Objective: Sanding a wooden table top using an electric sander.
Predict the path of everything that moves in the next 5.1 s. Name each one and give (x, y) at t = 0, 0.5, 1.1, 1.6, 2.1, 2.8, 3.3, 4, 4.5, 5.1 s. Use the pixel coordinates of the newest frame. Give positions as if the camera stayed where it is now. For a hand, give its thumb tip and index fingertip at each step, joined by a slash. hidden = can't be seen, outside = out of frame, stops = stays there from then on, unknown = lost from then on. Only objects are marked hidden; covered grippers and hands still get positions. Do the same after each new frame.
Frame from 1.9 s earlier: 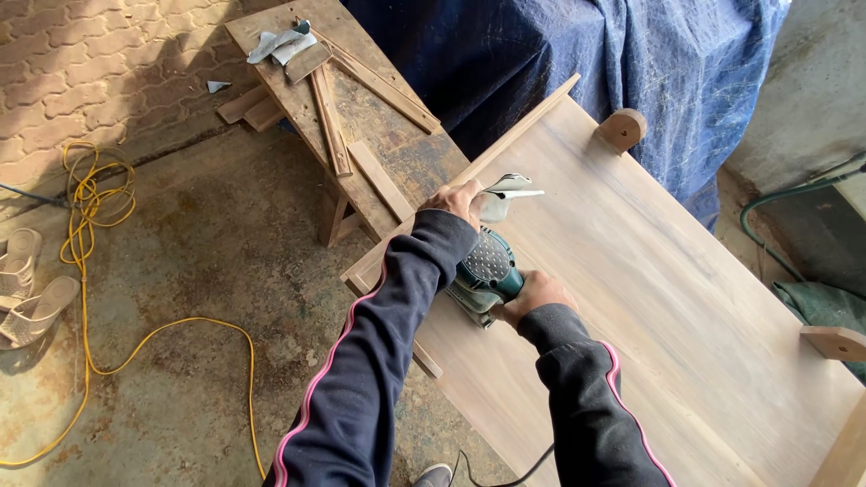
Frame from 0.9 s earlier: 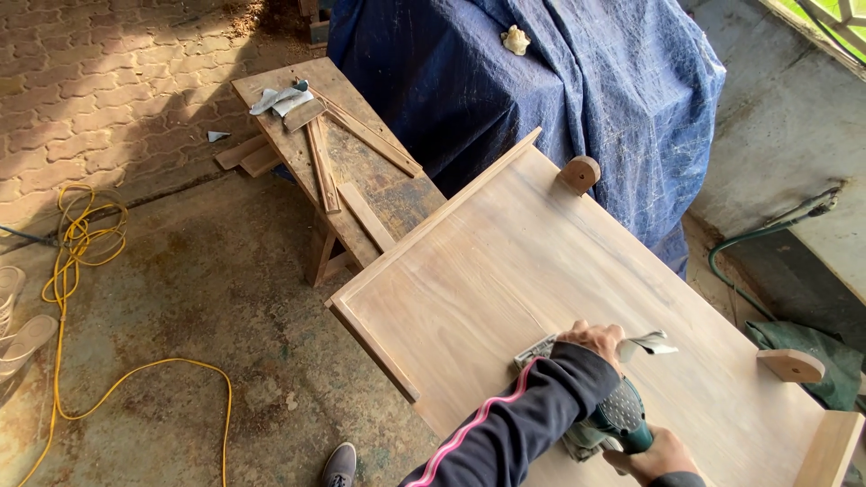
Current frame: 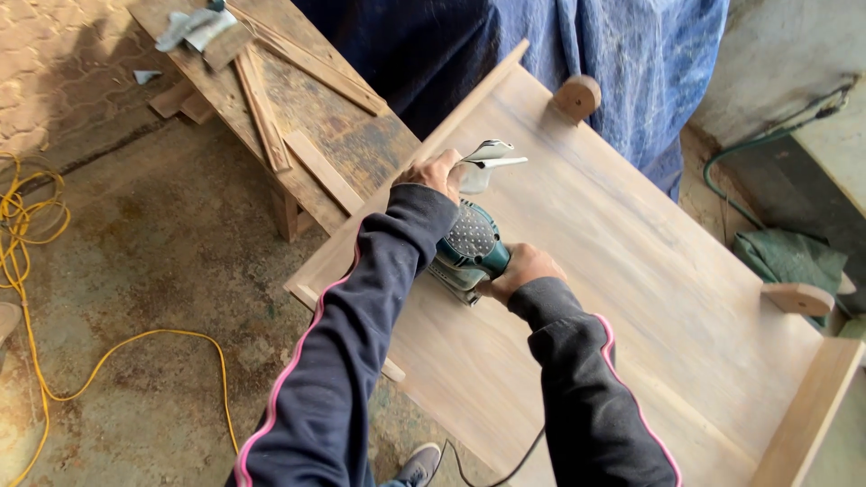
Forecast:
teal electric sander: (468, 237) (621, 398) outside outside (521, 370) (428, 317) (447, 342) (525, 447) outside outside
folded gray sandpaper: (489, 161) (669, 348) outside (742, 469) (556, 306) (456, 246) (478, 272) (564, 381) (619, 470) outside
left hand: (465, 167)/(453, 164) (623, 339)/(627, 336) outside (691, 463)/(688, 454) (525, 307)/(512, 306) (431, 248)/(414, 247) (451, 277)/(433, 276) (527, 381)/(520, 375) (575, 472)/(570, 467) outside
right hand: (480, 289)/(493, 271) (617, 446)/(635, 430) outside outside (526, 414)/(537, 384) (440, 368)/(452, 340) (463, 395)/(476, 366) outside/(543, 464) outside outside

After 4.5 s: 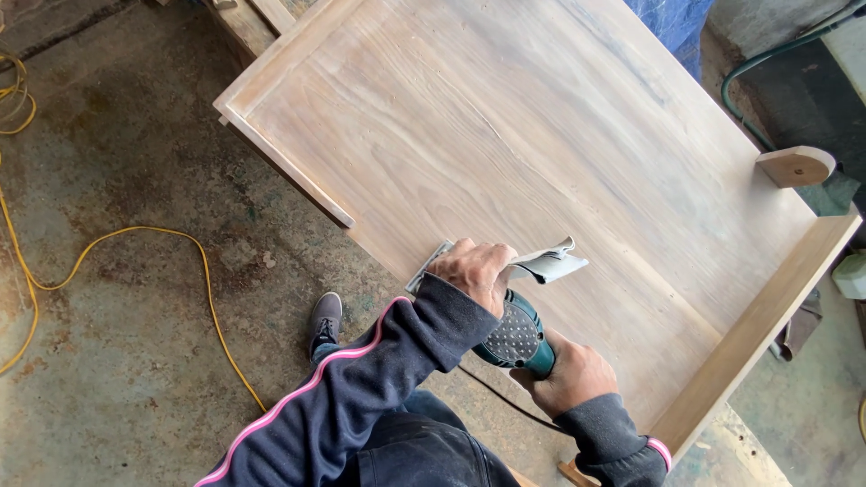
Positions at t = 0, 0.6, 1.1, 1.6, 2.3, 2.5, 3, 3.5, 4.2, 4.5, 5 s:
teal electric sander: (511, 334) (552, 367) (516, 338) (416, 281) (598, 361) (642, 409) (686, 466) (682, 469) (728, 377) (723, 376) (672, 397)
folded gray sandpaper: (548, 264) (590, 299) (553, 265) (452, 204) (647, 301) (694, 365) (749, 422) (750, 424) (795, 332) (791, 334) (735, 353)
left hand: (507, 271)/(502, 266) (549, 304)/(543, 302) (516, 271)/(502, 275) (410, 213)/(414, 200) (601, 300)/(605, 292) (646, 353)/(649, 350) (696, 419)/(712, 405) (699, 421)/(709, 407) (739, 321)/(741, 320) (734, 325)/(739, 321) (680, 346)/(702, 334)
right hand: (517, 376)/(533, 356) (549, 397)/(563, 365) (516, 371)/(533, 346) (441, 325)/(457, 304) (602, 396)/(615, 378) (651, 442)/(655, 414) outside/(702, 477) outside (722, 407)/(726, 365) (717, 406)/(723, 371) (690, 433)/(679, 399)

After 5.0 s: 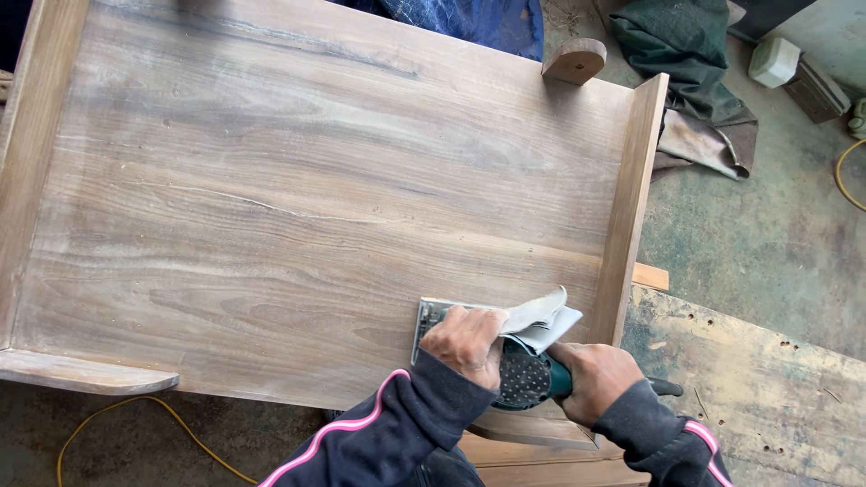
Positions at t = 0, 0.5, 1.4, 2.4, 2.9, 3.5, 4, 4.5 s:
teal electric sander: (521, 375) (448, 328) (600, 238) (578, 347) (559, 417) (590, 310) (632, 180) (650, 163)
folded gray sandpaper: (540, 322) (466, 266) (626, 180) (604, 297) (588, 373) (659, 238) (716, 97) (727, 86)
left hand: (495, 335)/(504, 319) (431, 280)/(434, 268) (579, 192)/(582, 189) (558, 308)/(565, 299) (542, 380)/(554, 367) (620, 235)/(627, 229) (676, 101)/(682, 92) (695, 85)/(688, 82)
right hand: (563, 388)/(548, 357) (490, 349)/(492, 324) (619, 269)/(619, 232) (597, 368)/(589, 323) (589, 427)/(583, 404) (563, 357)/(582, 342) (594, 220)/(603, 228) (607, 200)/(619, 207)

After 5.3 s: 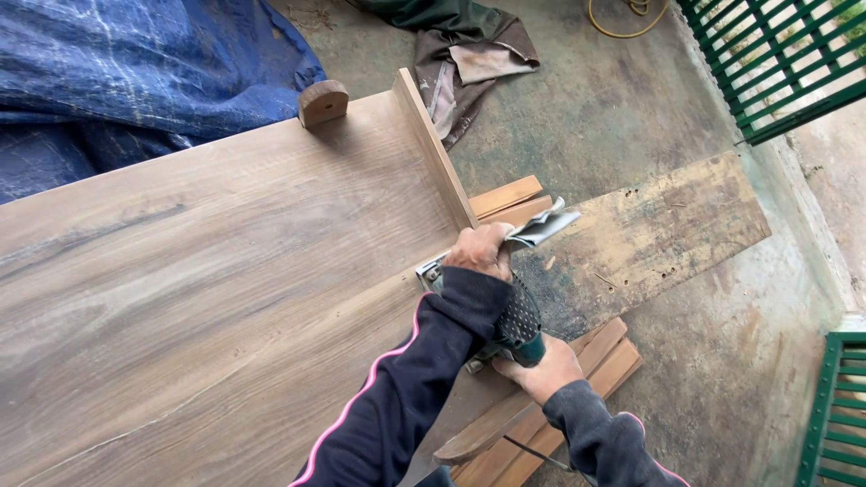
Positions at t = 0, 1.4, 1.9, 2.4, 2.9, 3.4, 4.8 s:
teal electric sander: (516, 318) (373, 187) (255, 267) (397, 278) (455, 307) (288, 360) (316, 394)
folded gray sandpaper: (541, 226) (366, 84) (239, 153) (400, 177) (467, 216) (307, 250) (328, 291)
left hand: (509, 242)/(509, 232) (343, 99)/(338, 97) (208, 170)/(205, 168) (369, 196)/(371, 187) (436, 233)/(438, 224) (270, 269)/(275, 253) (292, 308)/(293, 298)
right hand: (499, 364)/(514, 352) (371, 250)/(390, 241) (264, 334)/(286, 301) (398, 338)/(413, 328) (443, 364)/(462, 361) (268, 437)/(295, 428) (321, 454)/(345, 413)

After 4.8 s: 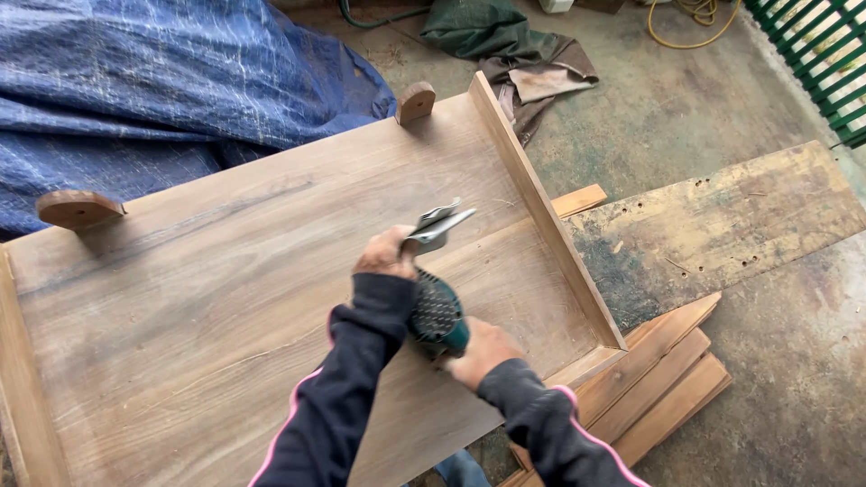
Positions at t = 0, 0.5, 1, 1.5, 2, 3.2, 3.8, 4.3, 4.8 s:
teal electric sander: (433, 311) (562, 289) (535, 331) (349, 382) (165, 452) (477, 351) (599, 274) (571, 305) (525, 361)
folded gray sandpaper: (440, 226) (579, 213) (555, 247) (348, 291) (137, 350) (471, 265) (605, 194) (568, 256) (504, 305)
left hand: (412, 240)/(413, 232) (552, 227)/(550, 217) (529, 258)/(524, 254) (322, 309)/(320, 301) (110, 380)/(105, 372) (441, 292)/(442, 272) (576, 214)/(574, 206) (535, 276)/(536, 264) (483, 339)/(479, 317)
right hand: (441, 359)/(456, 332) (552, 337)/(568, 323) (523, 381)/(541, 369) (351, 440)/(375, 411) outside/(220, 461) (491, 401)/(497, 358) (598, 322)/(607, 302) (613, 301)/(598, 281) (572, 343)/(540, 323)

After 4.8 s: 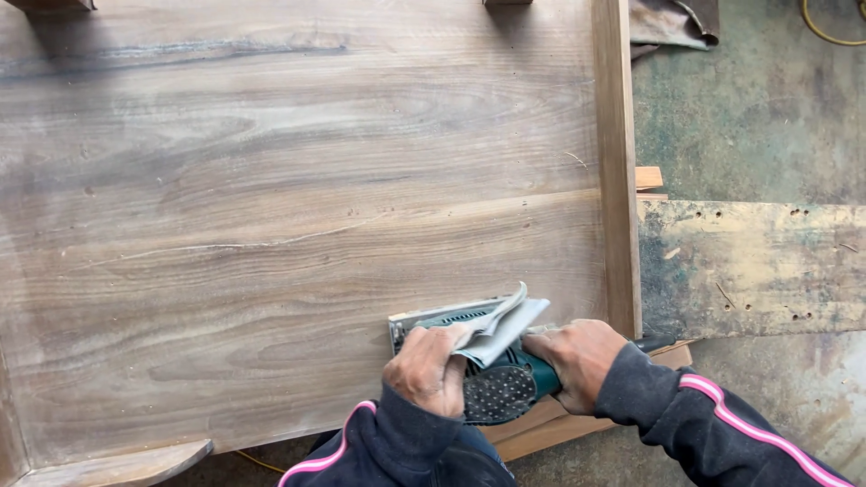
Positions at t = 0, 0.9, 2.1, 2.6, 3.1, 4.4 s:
teal electric sander: (497, 388) (319, 425) (101, 397) (318, 321) (66, 331) (251, 231)
folded gray sandpaper: (499, 326) (328, 345) (30, 328) (263, 268) (17, 243) (215, 153)
left hand: (460, 353)/(466, 330) (292, 371)/(287, 363) outside (229, 281)/(238, 274) outside (183, 176)/(190, 159)

